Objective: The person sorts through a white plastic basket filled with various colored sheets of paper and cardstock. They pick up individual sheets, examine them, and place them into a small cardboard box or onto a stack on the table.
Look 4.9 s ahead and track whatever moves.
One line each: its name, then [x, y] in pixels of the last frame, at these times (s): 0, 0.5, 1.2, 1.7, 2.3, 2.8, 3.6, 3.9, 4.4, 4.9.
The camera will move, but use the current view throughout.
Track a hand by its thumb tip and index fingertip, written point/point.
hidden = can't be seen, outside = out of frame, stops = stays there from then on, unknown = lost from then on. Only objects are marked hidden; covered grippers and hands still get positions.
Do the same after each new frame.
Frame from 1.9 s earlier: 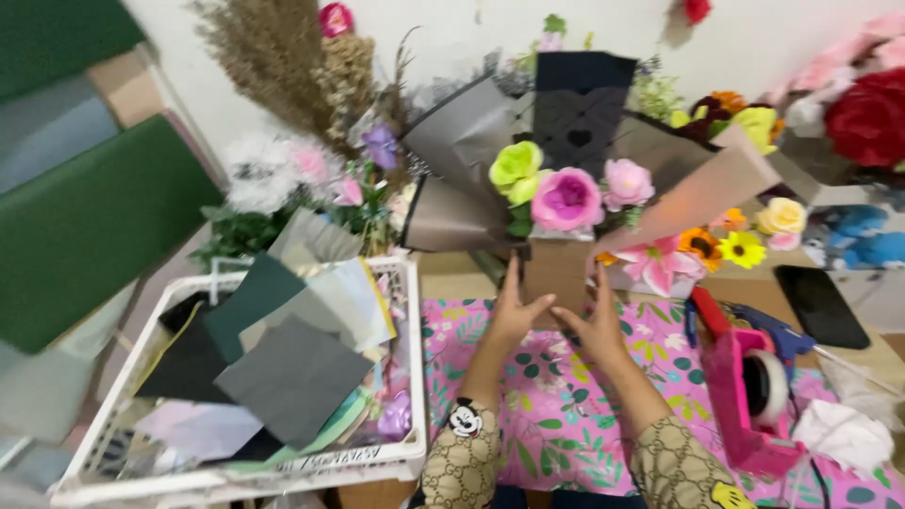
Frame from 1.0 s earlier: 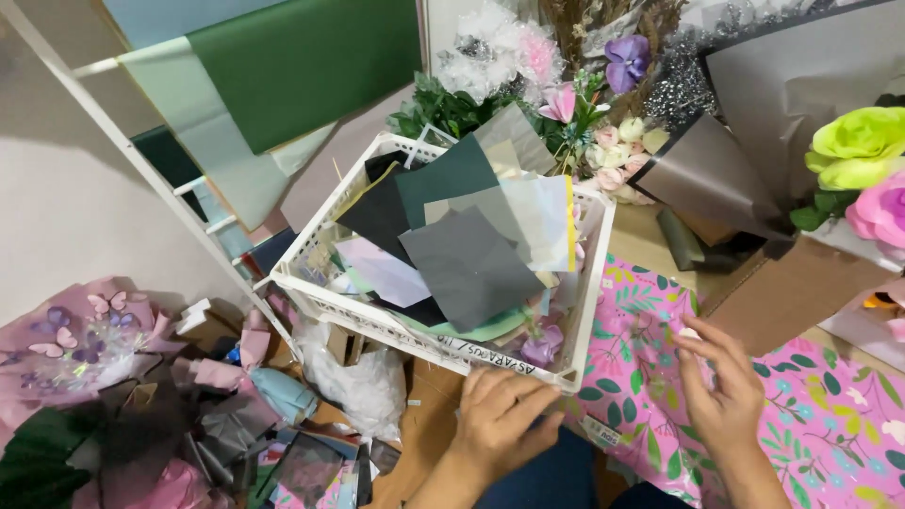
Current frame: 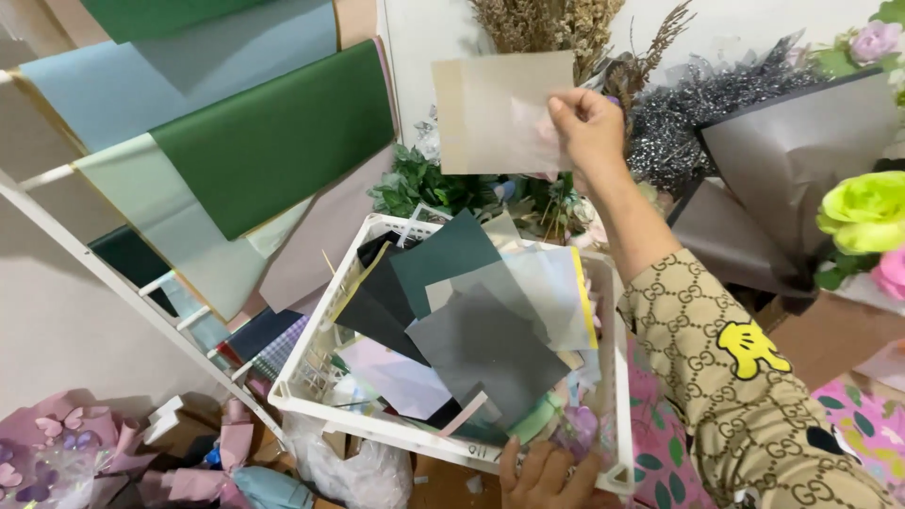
large translucent beige sheet: [502, 113] [612, 251] [502, 392] [502, 392] [473, 327] [478, 346] [484, 371] stops
gray paper sheet: [488, 351] [488, 351] [488, 351] [488, 351] [462, 293] [461, 297] stops
green sprig on a wooden stick: hidden hidden hidden hidden [514, 342] [429, 337] hidden hidden hidden hidden
stack of assorted colored papers: [464, 304] [464, 304] [464, 304] [464, 304] [440, 282] [417, 275] [457, 298] stops
left hand: [620, 485]/[597, 462] outside/[611, 473] [507, 502]/[488, 469] [462, 426]/[461, 405] [549, 441]/[486, 315] [439, 341]/[442, 317] [488, 420]/[468, 386] [522, 492]/[520, 489] outside/[628, 467] outside/[615, 502]
right hand: [551, 104]/[548, 99] [681, 265]/[688, 261] [620, 353]/[632, 299] [593, 400]/[543, 365] [530, 312]/[521, 314] [622, 320]/[617, 306] [615, 386]/[639, 332] [620, 382]/[635, 333] [628, 405]/[631, 359] [640, 438]/[651, 366]

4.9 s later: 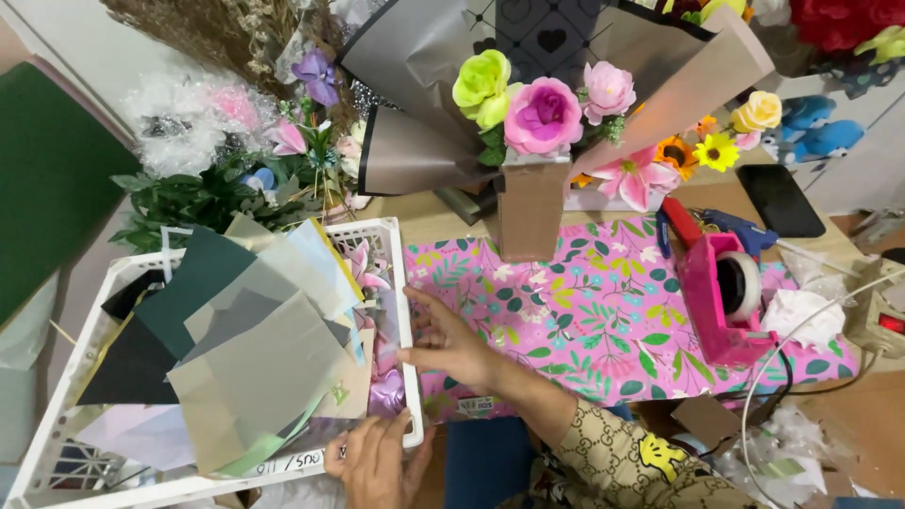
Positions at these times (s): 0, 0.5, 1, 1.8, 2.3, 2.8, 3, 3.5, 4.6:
left hand: [428, 424]/[406, 416] [437, 412]/[406, 390] [492, 443]/[472, 449] [553, 344]/[505, 316] [551, 347]/[517, 322] [559, 406]/[555, 389] [533, 480]/[527, 466] outside outside/[316, 504]
right hand: [400, 356]/[404, 289] [429, 357]/[422, 313] [485, 336]/[477, 331] [591, 324]/[606, 278] [580, 329]/[592, 276] [573, 309]/[588, 272] [560, 295]/[563, 265] [395, 332]/[382, 323] [434, 168]/[472, 156]

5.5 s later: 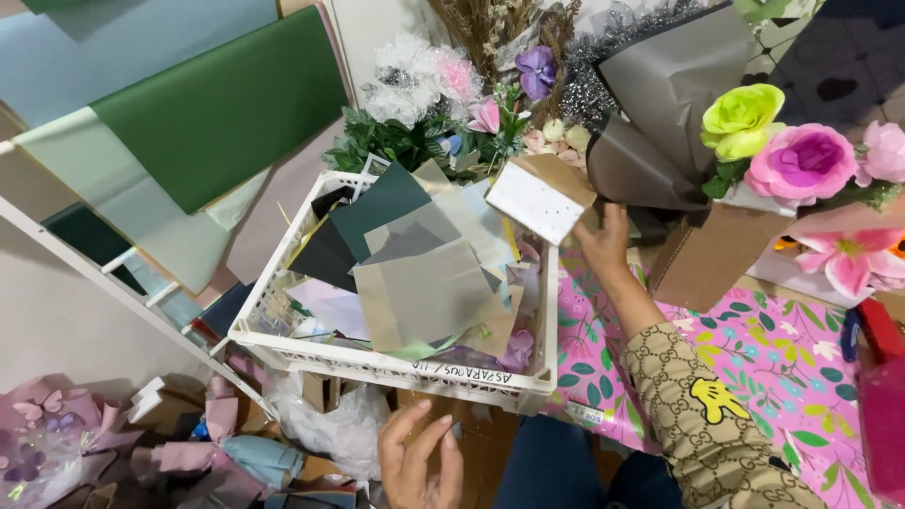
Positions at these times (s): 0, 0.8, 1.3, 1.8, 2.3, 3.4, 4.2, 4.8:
cardboard box with white foam top: [542, 198] [557, 213] [469, 335] [315, 422] [332, 431] [398, 409] [535, 435] [578, 425]
green sprig on a wooden stick: hidden hidden hidden hidden hidden [568, 225] [745, 307] outside
left hand: [448, 433]/[447, 418] [511, 452]/[512, 431] [512, 443]/[437, 382] [386, 492]/[316, 464] [393, 497]/[324, 464] outside/[400, 452] outside/[532, 454] [567, 490]/[533, 420]
right hand: [576, 219]/[597, 183] [537, 282]/[552, 301] [559, 418]/[509, 367] [483, 295]/[467, 300] [480, 299]/[454, 293] [556, 250]/[523, 213] [564, 442]/[543, 428] [842, 416]/[836, 398]

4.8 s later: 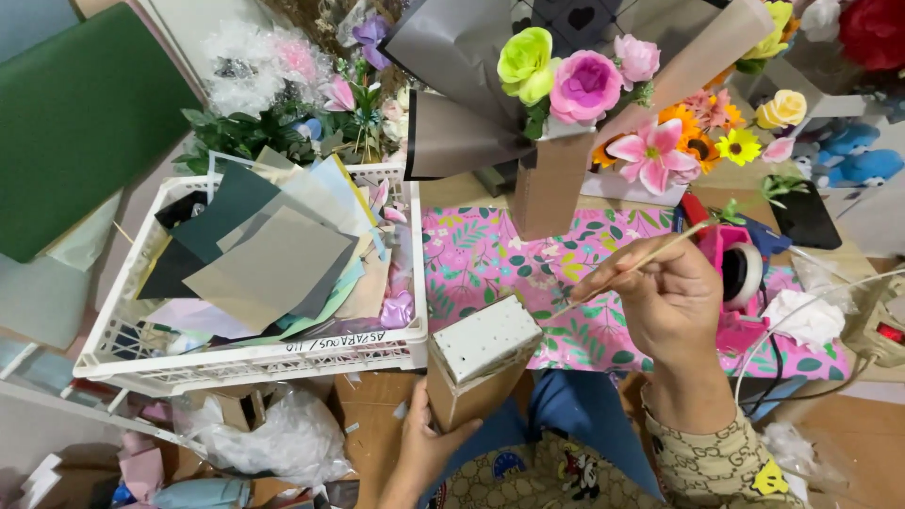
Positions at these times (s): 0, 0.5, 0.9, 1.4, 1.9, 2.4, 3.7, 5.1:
large translucent beige sheet: [270, 269] [270, 269] [270, 269] [270, 269] [270, 269] [270, 269] [270, 269] [295, 274]
cardboard box with white foam top: [481, 361] [485, 367] [490, 367] [497, 369] [500, 367] [503, 369] [450, 377] [478, 232]
green sprig on a wooden stick: [679, 240] [615, 246] [616, 246] [614, 246] [617, 245] [590, 262] [435, 240] hidden
left hand: [479, 420]/[442, 368] [477, 419]/[440, 367] [477, 417]/[445, 366] [480, 416]/[450, 365] [482, 417]/[453, 366] [486, 418]/[458, 367] [448, 445]/[413, 396] [245, 306]/[214, 265]
right hand: [623, 276]/[621, 264] [563, 285]/[566, 277] [564, 289]/[569, 282] [569, 283]/[571, 277] [575, 282]/[580, 278] [564, 295]/[556, 293] [455, 414]/[431, 330] [458, 274]/[474, 204]

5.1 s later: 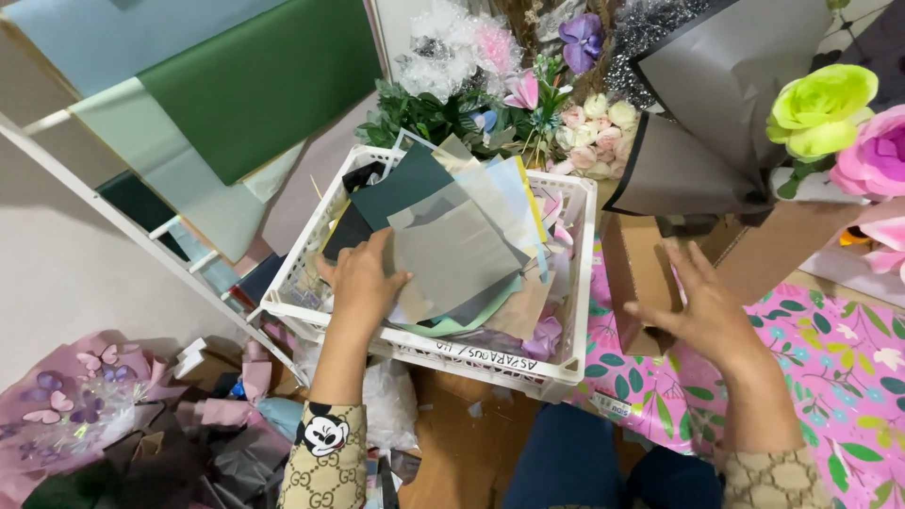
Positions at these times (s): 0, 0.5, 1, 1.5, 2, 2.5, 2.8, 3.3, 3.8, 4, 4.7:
large translucent beige sheet: [450, 260] [365, 192] [442, 188] [487, 239] [657, 395] [730, 413] [723, 368] hidden hidden hidden hidden
gray paper sheet: [481, 300] [423, 258] [493, 285] [622, 342] outside outside [835, 418] [798, 420] [790, 419] [777, 415] [777, 415]
small translucent black sheet: hidden [471, 246] [471, 246] [471, 246] [471, 246] [471, 246] [471, 246] [471, 246] [471, 246] [471, 246] [483, 232]
left hand: [403, 279]/[387, 234] [327, 226]/[322, 218] [383, 231]/[370, 215] [433, 286]/[417, 261] [629, 401]/[618, 409] [712, 427]/[675, 360] [740, 451]/[700, 377] [750, 486]/[753, 433] [769, 498]/[773, 467] [622, 377]/[620, 386] [454, 258]/[462, 249]
right hand: [628, 315]/[665, 244] [643, 293]/[655, 241] [632, 282]/[625, 269] [654, 340]/[637, 307] outside outside [861, 439]/[884, 415] [814, 429]/[860, 388] [813, 431]/[825, 391] [866, 416]/[870, 392] [814, 407]/[809, 397]

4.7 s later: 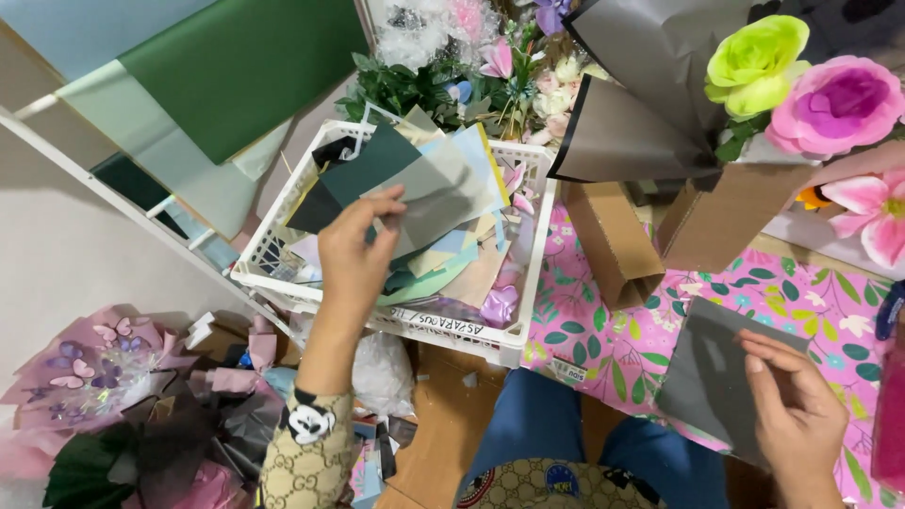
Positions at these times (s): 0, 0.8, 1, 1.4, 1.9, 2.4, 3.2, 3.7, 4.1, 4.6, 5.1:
large translucent beige sheet: hidden hidden hidden hidden hidden hidden [734, 440] [718, 437] [718, 432] [707, 428] outside
gray paper sheet: [724, 379] [724, 379] [724, 379] [724, 379] [724, 379] [724, 379] [724, 379] [707, 348] [701, 346] [706, 348] outside
small translucent black sheet: [421, 191] [731, 362] [733, 360] [728, 358] [728, 358] [728, 358] [728, 358] [723, 346] [713, 345] [720, 345] outside
small translucent gray-beige sheet: [421, 198] [421, 198] [421, 198] [421, 198] [408, 200] [410, 193] [652, 384] [640, 385] [618, 374] [606, 372] [697, 357]
left hand: [398, 218]/[404, 209] [688, 386]/[679, 391] [674, 383]/[684, 387] [666, 396]/[663, 388] [397, 242]/[404, 245] [415, 234]/[411, 244] [597, 386]/[590, 384] [595, 362]/[598, 375] [556, 359]/[586, 354] [566, 363]/[575, 341] [645, 342]/[667, 315]
right hand: [752, 360]/[748, 350] [759, 375]/[794, 350] [748, 383]/[808, 347] [743, 383]/[749, 359] [727, 382]/[759, 350] [734, 378]/[800, 340] [738, 377]/[789, 335] [715, 381]/[785, 323] [711, 373]/[742, 335] [714, 376]/[778, 328] outside

